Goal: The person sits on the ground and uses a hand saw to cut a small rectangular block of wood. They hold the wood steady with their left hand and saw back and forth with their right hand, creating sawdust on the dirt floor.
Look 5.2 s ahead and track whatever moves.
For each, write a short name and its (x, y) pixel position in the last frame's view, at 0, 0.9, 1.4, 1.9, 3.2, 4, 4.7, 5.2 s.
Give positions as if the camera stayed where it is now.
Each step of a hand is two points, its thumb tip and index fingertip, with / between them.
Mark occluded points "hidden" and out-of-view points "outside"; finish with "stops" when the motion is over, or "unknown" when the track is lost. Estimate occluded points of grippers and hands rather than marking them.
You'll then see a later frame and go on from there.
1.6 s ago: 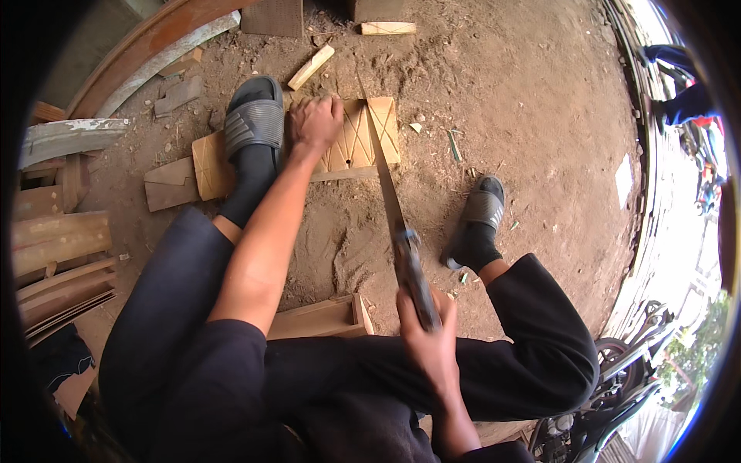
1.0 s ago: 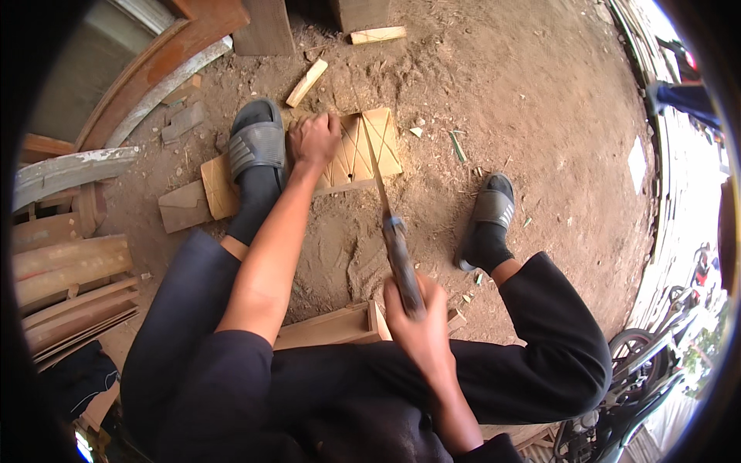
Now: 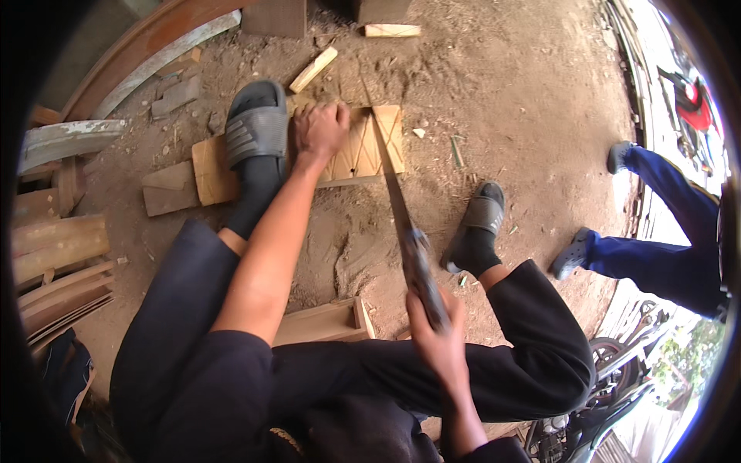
hand saw with dark handle: (404, 226) (397, 186) (422, 226) (410, 216) (397, 189) (392, 194) (395, 197) (418, 287)
left hand: (343, 103)/(333, 111) (339, 99)/(332, 106) (333, 89)/(325, 104) (334, 93)/(327, 104) (339, 99)/(329, 97) (337, 100)/(328, 93) stops
right hand: (407, 289)/(410, 304) (401, 259)/(405, 277) (432, 300)/(434, 318) (421, 283)/(423, 300) (399, 258)/(405, 271) (396, 259)/(401, 272) (397, 258)/(406, 276) (418, 347)/(422, 359)

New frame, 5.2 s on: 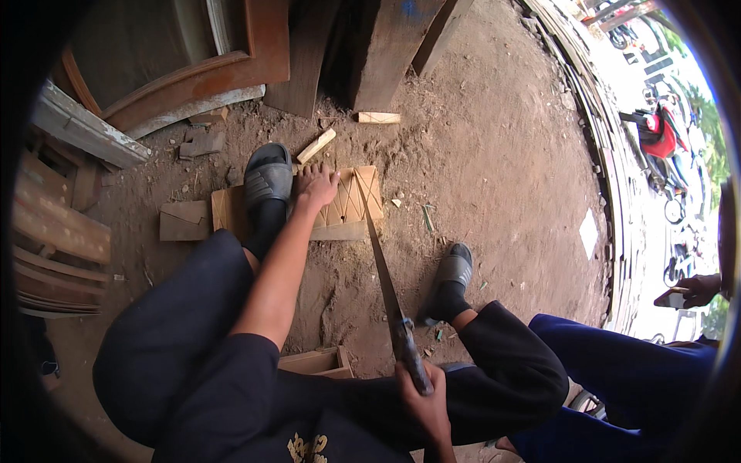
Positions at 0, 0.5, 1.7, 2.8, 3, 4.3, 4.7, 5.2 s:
hand saw with dark handle: (395, 310) (384, 264) (385, 254) (395, 292) (376, 243) (385, 253) (369, 246) (379, 238)
left hand: (340, 174)/(326, 168) (343, 177)/(328, 168) (345, 178)/(327, 168) (346, 181)/(329, 169) (340, 181)/(324, 167) (501, 456)/(495, 454) (489, 455)/(502, 448) (431, 304)/(480, 327)
right hand: (397, 362)/(401, 376) (389, 319)/(393, 335) (387, 302)/(392, 319) (393, 338)/(398, 354) (378, 289)/(384, 307) (383, 292)/(387, 311) (368, 286)/(373, 303) (383, 282)/(384, 297)

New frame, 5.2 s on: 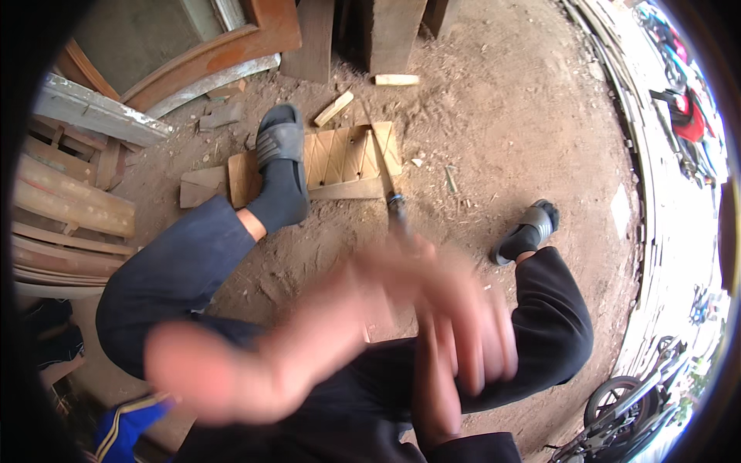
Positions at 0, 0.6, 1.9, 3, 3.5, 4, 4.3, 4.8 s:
hand saw with dark handle: (393, 192) (404, 207) (427, 242) (430, 217) (431, 245) (434, 247) (442, 239) (430, 237)
left hand: (372, 182)/(466, 251) (358, 204)/(365, 137) (394, 185)/(386, 145) (381, 145)/(375, 150) stops
right hand: (397, 238)/(398, 254) (401, 252)/(407, 266) (424, 293)/(427, 311) (430, 275)/(433, 293) (427, 295)/(432, 312) (422, 299)/(437, 317) (419, 317)/(445, 320) (405, 303)/(418, 313)

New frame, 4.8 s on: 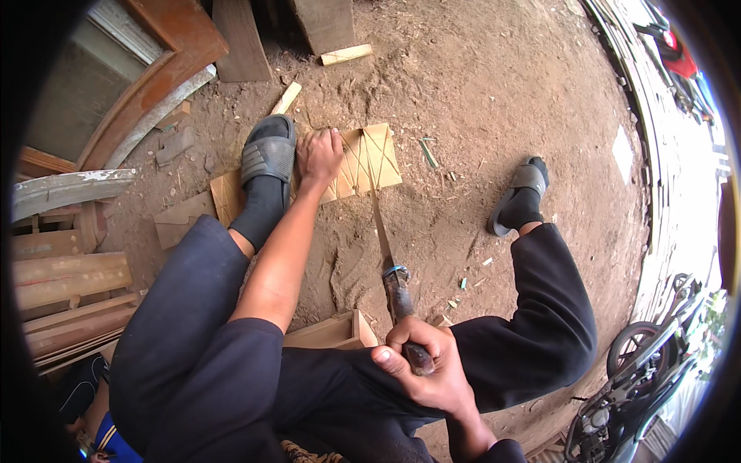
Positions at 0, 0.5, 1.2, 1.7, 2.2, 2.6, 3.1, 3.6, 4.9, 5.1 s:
hand saw with dark handle: (389, 262) (387, 229) (384, 209) (384, 213) (389, 236) (390, 237) (399, 239) (395, 223) (395, 235) (395, 241)
right hand: (371, 350)/(388, 355) (375, 297)/(399, 319) (366, 268)/(383, 287) (374, 268)/(381, 277) (392, 292)/(410, 259) (392, 297)/(411, 261) (402, 291)/(419, 257) (403, 288)/(418, 252) (396, 292)/(413, 257) (395, 299)/(412, 263)

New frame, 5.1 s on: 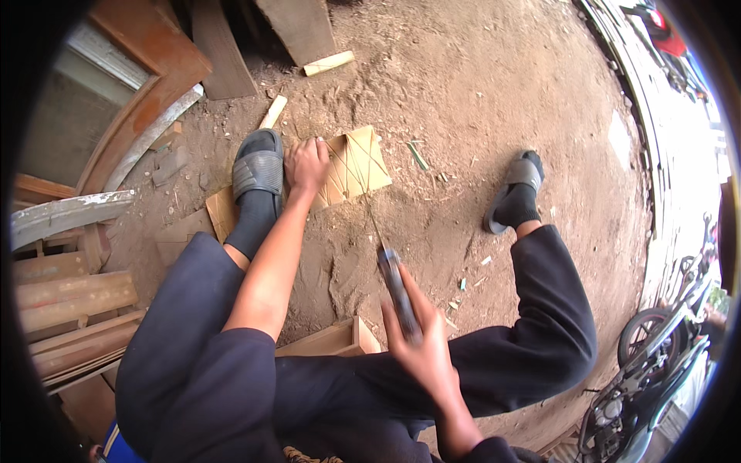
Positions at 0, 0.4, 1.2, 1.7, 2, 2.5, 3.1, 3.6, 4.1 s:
hand saw with dark handle: (384, 249) (389, 264) (387, 256) (381, 231) (389, 262) (379, 210) (396, 267) (381, 220) (383, 235)
right hand: (387, 307)/(404, 269) (390, 316)/(407, 275) (390, 309)/(406, 272) (382, 292)/(398, 260) (390, 304)/(407, 268) (385, 275)/(402, 238) (399, 315)/(416, 279) (386, 284)/(402, 252) (389, 298)/(406, 263)

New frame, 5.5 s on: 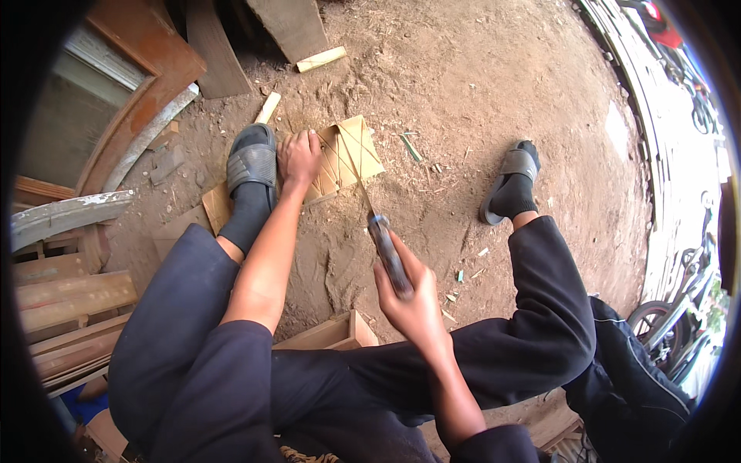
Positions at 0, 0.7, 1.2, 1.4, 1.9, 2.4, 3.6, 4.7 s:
hand saw with dark handle: (373, 213) (386, 246) (389, 246) (380, 235) (393, 260) (388, 252) (383, 237) (383, 255)
right hand: (383, 277)/(397, 241) (390, 304)/(404, 266) (396, 306)/(410, 270) (391, 302)/(405, 268) (401, 315)/(415, 280) (396, 310)/(411, 277) (392, 297)/(405, 261) (390, 314)/(405, 278)

